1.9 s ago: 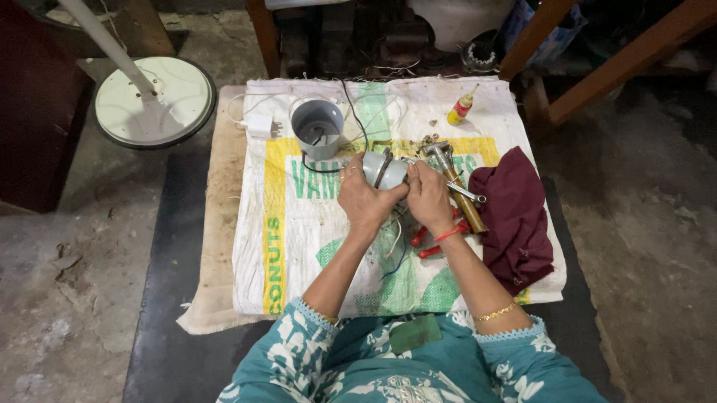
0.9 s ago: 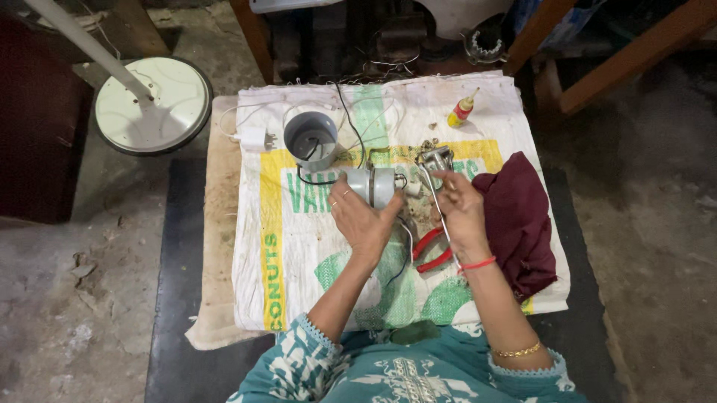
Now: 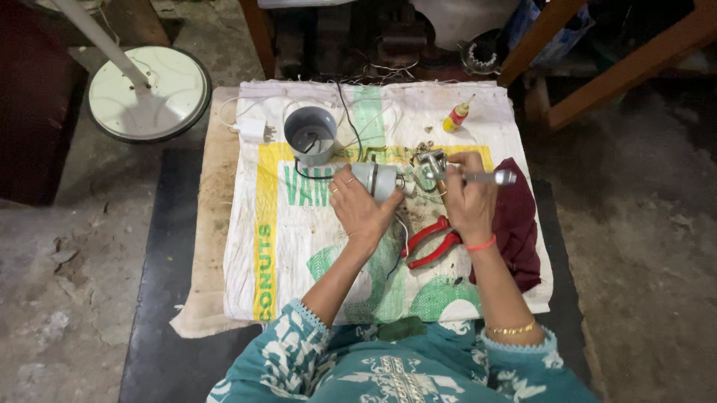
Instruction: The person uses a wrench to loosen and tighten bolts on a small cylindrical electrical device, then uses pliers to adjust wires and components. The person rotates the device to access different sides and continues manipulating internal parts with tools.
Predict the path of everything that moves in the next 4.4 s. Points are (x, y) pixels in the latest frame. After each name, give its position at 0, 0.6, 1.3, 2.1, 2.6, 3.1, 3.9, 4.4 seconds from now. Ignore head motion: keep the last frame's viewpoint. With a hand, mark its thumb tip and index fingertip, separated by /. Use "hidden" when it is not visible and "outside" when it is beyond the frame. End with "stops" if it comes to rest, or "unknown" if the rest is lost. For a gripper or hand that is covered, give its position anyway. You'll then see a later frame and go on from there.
silver ring wrench: (467, 176) (440, 148) (429, 174) (412, 169) (409, 164) (464, 151) (449, 178) (427, 205)
right hand: (452, 164)/(452, 165) (427, 146)/(425, 158) (412, 182)/(414, 180) (404, 155)/(408, 168) (404, 152)/(408, 168) (454, 156)/(447, 162) (423, 180)/(423, 176) (409, 204)/(410, 198)

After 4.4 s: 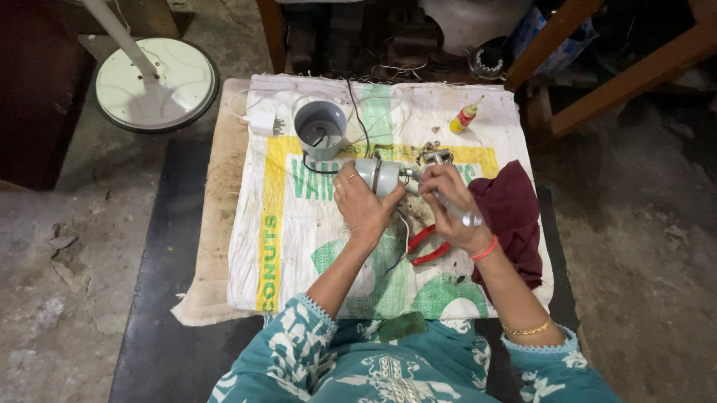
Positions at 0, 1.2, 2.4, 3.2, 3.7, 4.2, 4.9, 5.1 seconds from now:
gray cylindrical electric motor: (376, 176) (385, 183) (380, 178) (380, 179) (379, 179) (387, 187) (369, 181) (371, 180)
silver ring wrench: (441, 197) (445, 141) (433, 217) (413, 231) (412, 229) (427, 143) (472, 152) (433, 204)
left hand: (402, 186)/(354, 161) (411, 199)/(362, 165) (403, 193)/(356, 162) (404, 189)/(355, 164) (407, 189)/(355, 162) (412, 205)/(363, 169) (391, 191)/(344, 167) (396, 191)/(347, 167)
right hand: (423, 196)/(425, 190) (434, 150)/(432, 154) (419, 201)/(423, 195) (407, 222)/(409, 211) (410, 221)/(407, 211) (421, 145)/(420, 156) (456, 156)/(450, 157) (428, 194)/(417, 185)

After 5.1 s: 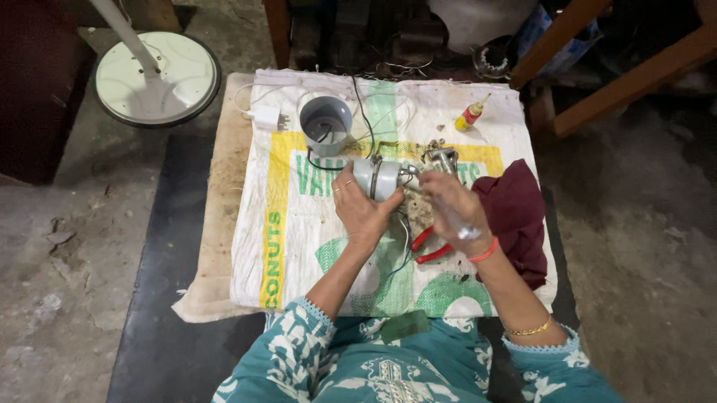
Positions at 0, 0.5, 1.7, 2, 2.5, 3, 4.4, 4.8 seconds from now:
silver ring wrench: (438, 203) (436, 214) (424, 161) (435, 168) (436, 218) (415, 228) (467, 178) (439, 215)
left hand: (400, 189)/(350, 164) (406, 190)/(353, 163) (411, 202)/(362, 167) (400, 192)/(350, 162) (404, 190)/(355, 161) (410, 190)/(360, 160) (402, 190)/(351, 164) (405, 189)/(354, 162)
right hand: (433, 193)/(422, 183) (429, 203)/(428, 194) (421, 153)/(421, 160) (438, 159)/(431, 163) (430, 207)/(427, 197) (415, 215)/(415, 207) (446, 175)/(442, 169) (430, 205)/(427, 192)

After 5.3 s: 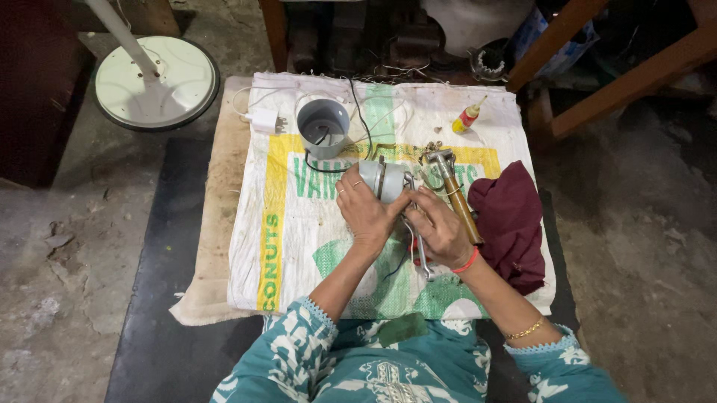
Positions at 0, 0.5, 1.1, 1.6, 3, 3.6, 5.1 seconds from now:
silver ring wrench: (418, 229) (439, 137) (447, 158) (441, 218) (434, 175) (433, 161) (426, 222)
right hand: (413, 218)/(411, 207) (432, 146)/(435, 152) (444, 149)/(437, 154) (434, 203)/(432, 194) (438, 171)/(433, 168) (431, 152)/(428, 159) (418, 216)/(419, 201)

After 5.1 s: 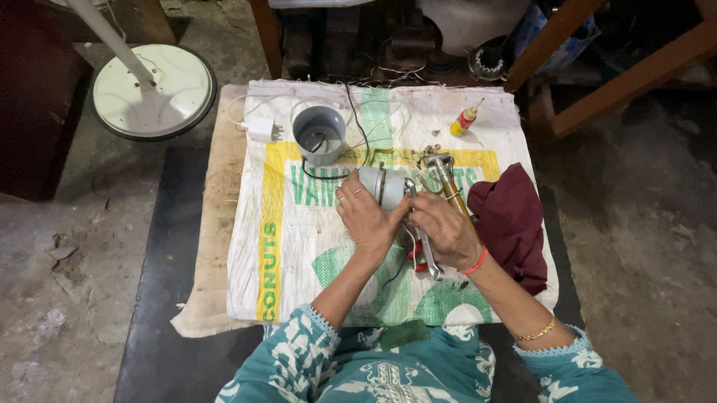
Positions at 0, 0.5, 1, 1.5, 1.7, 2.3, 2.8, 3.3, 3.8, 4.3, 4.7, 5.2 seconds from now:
gray cylindrical electric motor: (381, 187) (381, 188) (390, 200) (381, 191) (380, 191) (379, 190) (380, 190) (382, 195) (373, 190) stops
silver ring wrench: (422, 233) (422, 231) (416, 177) (460, 160) (460, 193) (431, 231) (422, 238) (414, 163) (459, 154) (439, 212) (426, 232) (416, 241)
left hand: (408, 199)/(355, 170) (408, 200)/(356, 171) (415, 218)/(365, 180) (407, 207)/(357, 174) (407, 205)/(355, 174) (406, 203)/(355, 174) (407, 203)/(355, 173) (408, 213)/(356, 179) (397, 201)/(347, 176) (405, 202)/(351, 175) stops
right hand: (414, 227)/(415, 212) (416, 221)/(413, 209) (411, 165)/(410, 171) (445, 168)/(442, 167) (443, 188)/(442, 183) (419, 218)/(422, 210) (413, 225)/(413, 214) (410, 155)/(413, 164) (450, 155)/(445, 157) (426, 208)/(425, 199) (416, 220)/(416, 211) (410, 232)/(409, 222)

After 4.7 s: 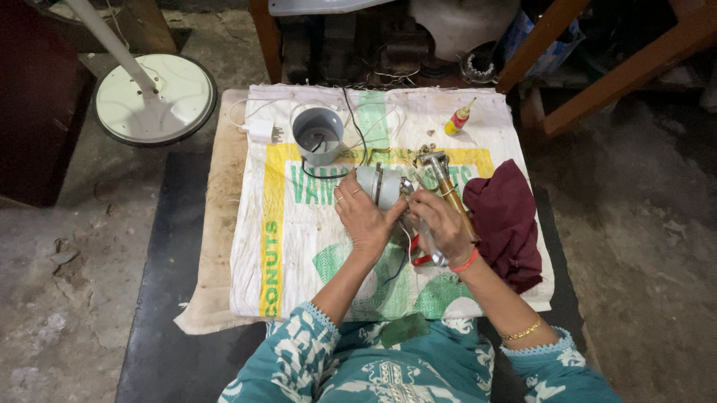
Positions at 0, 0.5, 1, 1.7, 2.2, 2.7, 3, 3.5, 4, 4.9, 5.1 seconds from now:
silver ring wrench: (425, 224) (415, 232) (413, 228) (447, 147) (462, 165) (442, 220) (430, 225) (411, 236) (406, 235) (423, 153) (463, 146)
left hand: (404, 198)/(353, 172) (405, 197)/(353, 170) (400, 204)/(358, 169) (412, 216)/(366, 175) (401, 204)/(355, 171) stops
right hand: (414, 212)/(414, 203) (409, 224)/(408, 213) (417, 222)/(408, 209) (434, 155)/(432, 162) (450, 164)/(442, 170) (437, 213)/(430, 199) (423, 215)/(420, 206) (407, 226)/(407, 220) (403, 221)/(400, 214) (422, 145)/(420, 154) (452, 147)/(443, 156)

